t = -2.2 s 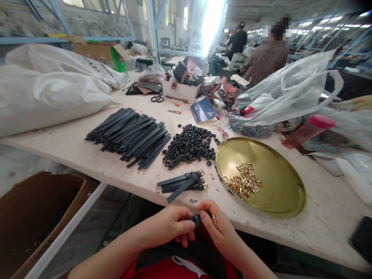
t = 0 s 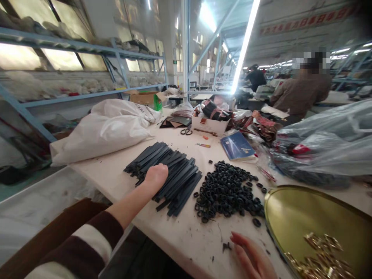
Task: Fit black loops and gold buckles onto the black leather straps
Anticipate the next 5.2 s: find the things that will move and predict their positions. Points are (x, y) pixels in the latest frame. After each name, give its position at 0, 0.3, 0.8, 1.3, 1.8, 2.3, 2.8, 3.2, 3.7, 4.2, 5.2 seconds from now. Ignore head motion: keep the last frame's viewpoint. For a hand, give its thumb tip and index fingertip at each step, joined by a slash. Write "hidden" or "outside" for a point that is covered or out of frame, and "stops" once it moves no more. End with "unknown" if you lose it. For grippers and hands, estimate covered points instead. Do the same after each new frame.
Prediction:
black leather strap: hidden (221, 265) (241, 273) (231, 258) (250, 253) (252, 274) (249, 256) (257, 266) (259, 263) (246, 263) outside
gold buckle: hidden hidden hidden hidden hidden hidden hidden hidden (281, 268) (270, 271) outside
small black loop: hidden (263, 223) (263, 223) (256, 224) (267, 250) (267, 273) hidden hidden hidden hidden hidden
left hand: (161, 170)/(163, 172) (204, 218)/(204, 218) (243, 245)/(238, 248) (236, 247)/(233, 244) (245, 252)/(246, 273) (249, 275)/outside (252, 262)/(249, 260) (264, 275)/outside (275, 272)/(267, 277) (250, 269)/outside outside
right hand: (237, 250)/(233, 238) (250, 251)/(232, 249) (250, 246)/(248, 260) (253, 224)/(247, 218) (268, 248)/(265, 249) (262, 273)/(257, 263) (263, 273)/(258, 244) (326, 267)/(315, 266) (285, 271)/outside (276, 272)/(266, 258) outside

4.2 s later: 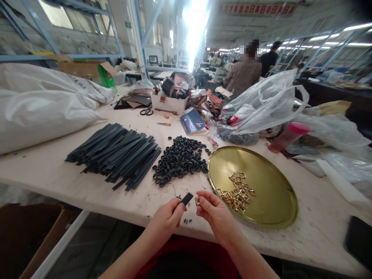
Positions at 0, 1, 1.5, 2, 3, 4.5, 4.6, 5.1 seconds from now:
black leather strap: (184, 202) (194, 211) (193, 214) (193, 217) (186, 193) (185, 214) (184, 215) (188, 219)
gold buckle: (198, 201) (190, 210) (185, 215) (184, 222) hidden (189, 210) (189, 209) (202, 213)
small black loop: hidden hidden hidden hidden (205, 168) (191, 215) (190, 218) (190, 219)
left hand: (186, 205)/(186, 215) (191, 218)/(189, 227) (189, 216)/(187, 228) (186, 225)/(186, 235) (186, 193)/(186, 200) (187, 214)/(183, 208) (185, 216)/(182, 214) (190, 227)/(191, 221)
right hand: (199, 199)/(198, 195) (193, 211)/(194, 216) (192, 213)/(193, 218) (190, 220)/(191, 222) (206, 170)/(205, 170) (192, 209)/(187, 211) (190, 214)/(188, 219) (192, 213)/(192, 210)

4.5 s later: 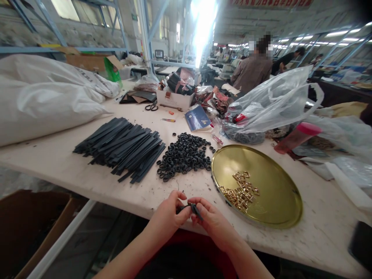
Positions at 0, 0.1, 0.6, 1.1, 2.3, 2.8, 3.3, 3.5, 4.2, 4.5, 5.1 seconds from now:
black leather strap: (188, 208) (186, 208) (189, 215) (194, 236) hidden (174, 198) (183, 203) (175, 198) stops
gold buckle: (192, 205) (193, 204) (205, 208) (210, 234) hidden hidden hidden hidden (200, 193) stops
black leather strap: hidden hidden hidden hidden hidden hidden hidden (188, 199) (172, 211) (190, 189) (193, 207)
small black loop: hidden hidden hidden hidden hidden hidden hidden hidden (206, 169) (197, 183) (190, 209)
left hand: (190, 208)/(187, 202) (189, 210)/(185, 208) (195, 220)/(195, 215) (197, 240)/(197, 228) (175, 189)/(174, 186) (153, 162)/(152, 162) (160, 173)/(161, 173) (177, 204)/(180, 207) (182, 197)/(184, 194) (187, 193)/(185, 203) (191, 212)/(194, 205)
right hand: (196, 204)/(190, 205) (193, 208)/(192, 213) (196, 208)/(195, 204) (197, 232)/(196, 238) unknown

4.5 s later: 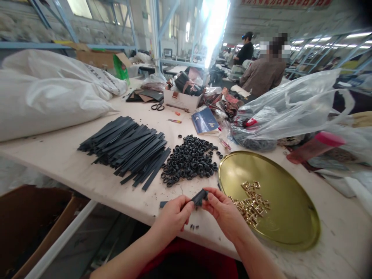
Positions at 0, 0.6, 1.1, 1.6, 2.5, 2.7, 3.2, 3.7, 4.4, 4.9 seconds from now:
black leather strap: (197, 199) (200, 221) (200, 212) (203, 201) (196, 227) (197, 233) (199, 226) (201, 235) (204, 235) (196, 201)
gold buckle: hidden hidden hidden (214, 205) (207, 221) (203, 227) (196, 230) (194, 234) (200, 234) (206, 200)
small black loop: (205, 194) (196, 222) hidden hidden hidden hidden hidden hidden hidden hidden
left hand: (193, 204)/(191, 215) (198, 227)/(201, 217) (200, 215)/(197, 225) (209, 209)/(206, 210) (198, 231)/(199, 240) (198, 236)/(199, 246) (196, 232)/(193, 243) (198, 235)/(193, 248) (203, 241)/(196, 250) (198, 205)/(196, 208)
right hand: (208, 194)/(204, 190) (195, 225)/(196, 212) (234, 198)/(232, 198) (213, 205)/(216, 204) (208, 221)/(207, 213) (206, 224)/(203, 219) (199, 228)/(198, 232) (204, 239)/(201, 237) (204, 233)/(206, 234) (212, 178)/(209, 180)

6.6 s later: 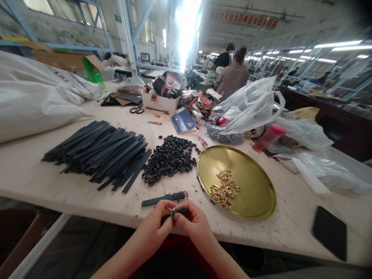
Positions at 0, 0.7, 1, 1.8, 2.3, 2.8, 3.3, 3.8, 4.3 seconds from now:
black leather strap: (174, 214) (154, 227) (156, 237) (157, 231) (157, 205) (140, 193) (154, 198) stops
gold buckle: (173, 212) (179, 220) (190, 219) (188, 225) (186, 212) (185, 206) (183, 201) (181, 196) (181, 196)
black leather strap: (137, 171) (137, 171) (137, 171) (137, 171) (137, 171) (138, 164) (136, 178) (156, 216) (157, 215)
left hand: (171, 219)/(176, 211) (177, 224)/(176, 223) (175, 229)/(174, 226) (177, 234)/(179, 221) (173, 216)/(173, 224) (138, 173)/(137, 173) (136, 186)/(142, 178) (162, 207)/(166, 198) (164, 204)/(167, 199)
right hand: (178, 213)/(177, 213) (180, 218)/(181, 224) (181, 216)/(186, 215) (179, 220)/(173, 217) (178, 207)/(173, 206) (171, 189)/(169, 191) (183, 183)/(180, 180) (182, 175)/(182, 176) (184, 182)/(184, 184)

